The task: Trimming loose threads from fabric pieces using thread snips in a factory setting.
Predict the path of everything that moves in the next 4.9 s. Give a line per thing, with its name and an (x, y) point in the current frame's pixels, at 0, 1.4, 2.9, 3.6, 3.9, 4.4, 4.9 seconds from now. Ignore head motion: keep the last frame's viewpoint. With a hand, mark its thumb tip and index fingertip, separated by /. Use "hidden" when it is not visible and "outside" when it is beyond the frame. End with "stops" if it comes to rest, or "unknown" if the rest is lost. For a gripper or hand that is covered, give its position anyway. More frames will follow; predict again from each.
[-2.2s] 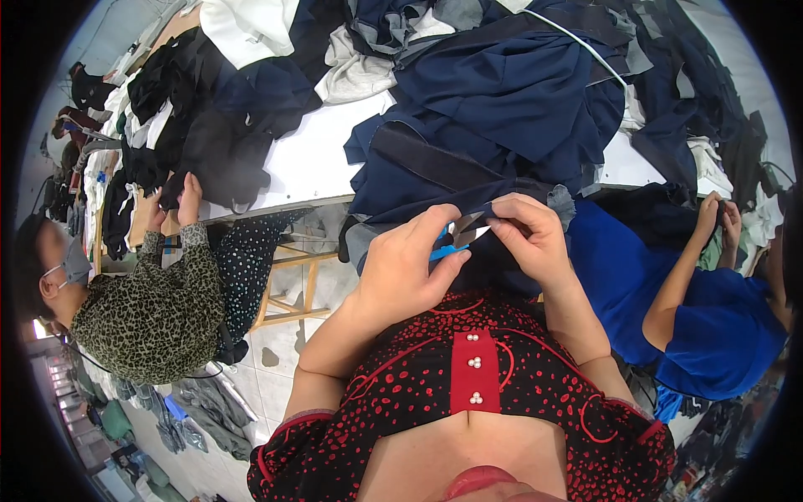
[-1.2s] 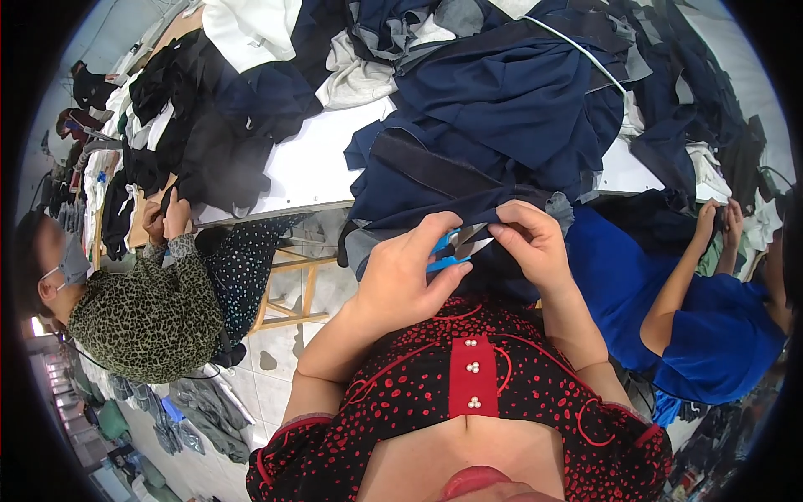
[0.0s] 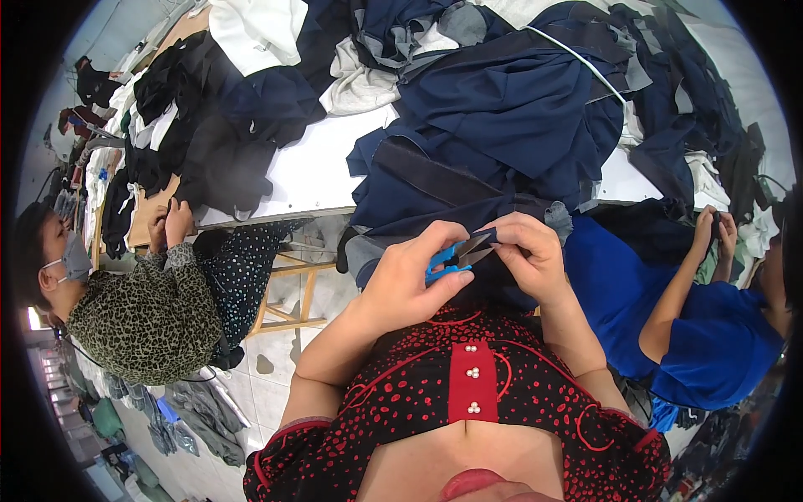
blue thread snips: (457, 257) (455, 257) hidden (448, 202) (462, 233) (476, 229) (480, 230)
navy garment with dark waistband: (445, 213) (448, 213) (475, 226) (479, 213) (473, 201) (467, 193) (466, 191)
right hand: (496, 245)/(487, 239) (502, 247)/(495, 245) (508, 249)/(498, 229) (509, 228)/(498, 220) (513, 219)/(505, 211) (516, 215)/(505, 207) (515, 222)/(509, 209)

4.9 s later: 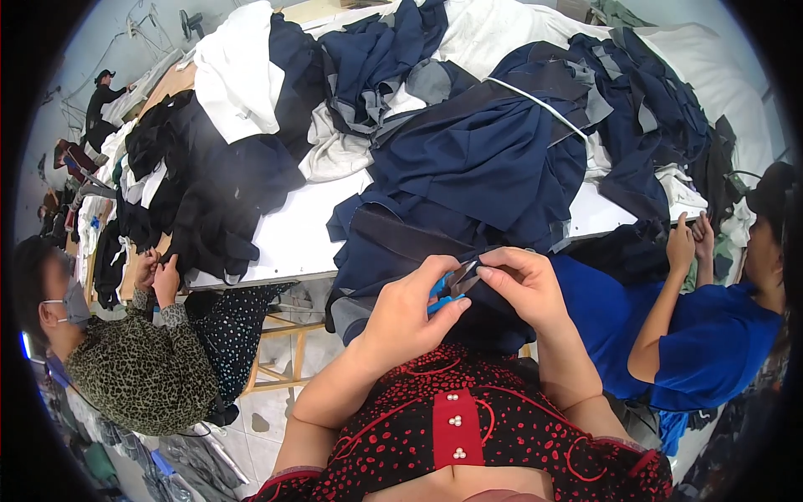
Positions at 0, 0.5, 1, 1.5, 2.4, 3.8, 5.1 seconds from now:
navy garment with dark waistband: (433, 254) (433, 254) (432, 260) (431, 268) (422, 269) stops
left hand: (465, 304)/(457, 271) (462, 305)/(454, 277) (460, 302)/(453, 280) (459, 316)/(447, 287) (463, 314)/(450, 285) (463, 319)/(455, 287) (466, 311)/(455, 281)
right hand: (481, 277)/(475, 265) (482, 280)/(479, 270) (483, 284)/(480, 277) (483, 289)/(480, 280) (479, 290)/(477, 280) (484, 291)/(481, 282) (484, 286)/(483, 276)

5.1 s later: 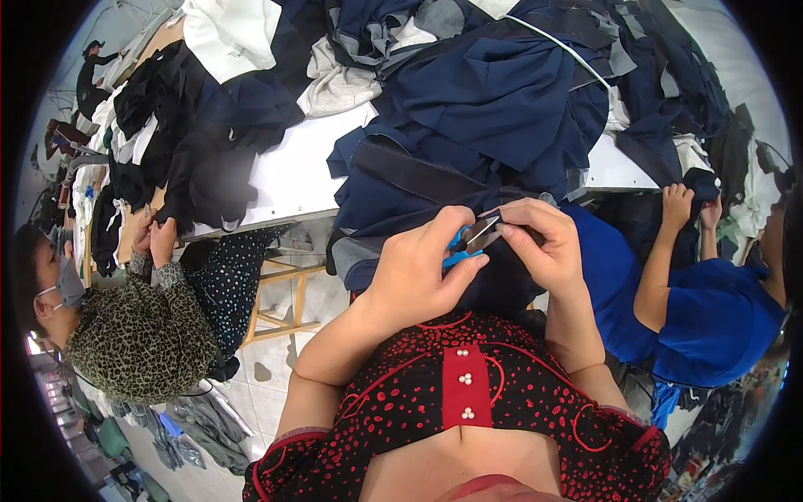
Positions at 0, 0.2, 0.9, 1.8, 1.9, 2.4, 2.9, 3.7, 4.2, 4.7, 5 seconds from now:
blue thread snips: (467, 245) (464, 246) (455, 248) (463, 249) (475, 260) (450, 223) (436, 218) (425, 225) (427, 229) (421, 233) (439, 230)
navy garment with dark waistband: (433, 211) (432, 208) (438, 203) (430, 210) (429, 215) (427, 207) (433, 204) (446, 214) (458, 225) (457, 228) (457, 233)
left hand: (482, 259)/(472, 224) (480, 260)/(469, 227) (478, 244)/(466, 223) (479, 254)/(470, 243) (484, 264)/(476, 254) (464, 219)/(452, 210) (457, 231)/(449, 231) (455, 237)/(448, 234) (448, 222)/(450, 223) (442, 217)/(448, 218) (464, 241)/(459, 233)
right hand: (502, 232)/(501, 220) (500, 234)/(500, 223) (507, 240)/(485, 185) (515, 211)/(487, 173) (498, 220)/(485, 173) (456, 266)/(458, 188) (465, 234)/(456, 189) (477, 234)/(482, 225) (496, 200)/(496, 205) (478, 240)/(484, 229) (473, 235)/(476, 233)

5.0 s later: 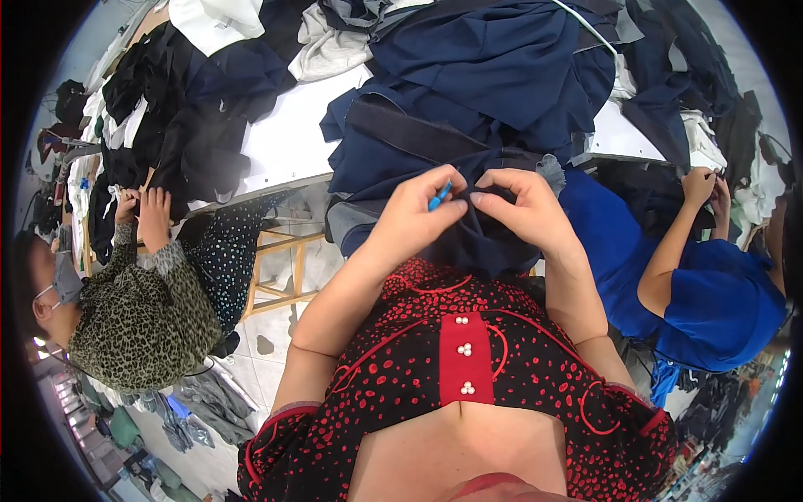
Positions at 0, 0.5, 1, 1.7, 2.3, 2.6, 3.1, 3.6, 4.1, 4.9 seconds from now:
blue thread snips: (439, 196) (409, 184) (400, 186) (455, 219) (456, 214) stops
navy garment with dark waistband: (458, 198) (451, 206) (449, 208) (439, 177) (438, 173) stops
left hand: (466, 207)/(460, 199) (438, 198)/(433, 191) (427, 204)/(432, 182) (460, 240)/(460, 194) (460, 234)/(459, 188) (461, 234)/(459, 188) (462, 238)/(460, 193) (461, 240)/(463, 194) (463, 234)/(468, 191) (461, 227)/(465, 195)
right hand: (475, 201)/(478, 199) (478, 227)/(478, 229) (495, 226)/(489, 225) (490, 194)/(488, 184) (490, 192)/(490, 179) (490, 192)/(489, 178) (492, 193)/(490, 179) stops

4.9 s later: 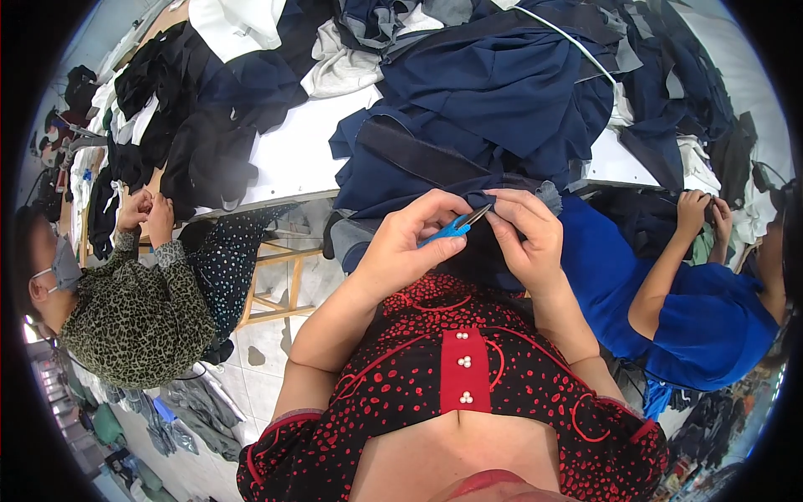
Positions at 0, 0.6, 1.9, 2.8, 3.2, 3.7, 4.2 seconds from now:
blue thread snips: (455, 227) (420, 203) (436, 224) (427, 207) (423, 201) (445, 230) (447, 230)
navy garment with dark waistband: (442, 188) (448, 204) (447, 194) (457, 215) (450, 217) (437, 194) (437, 194)
left hand: (461, 243)/(466, 214) (454, 220)/(451, 198) (462, 228)/(454, 228) (454, 223)/(453, 204) (449, 220)/(444, 190) (451, 251)/(447, 212) (454, 251)/(448, 215)
right hand: (491, 216)/(489, 204) (485, 220)/(486, 212) (478, 226)/(480, 218) (468, 249)/(475, 249) (471, 239)/(469, 239) (478, 215)/(475, 207) (480, 219)/(480, 209)

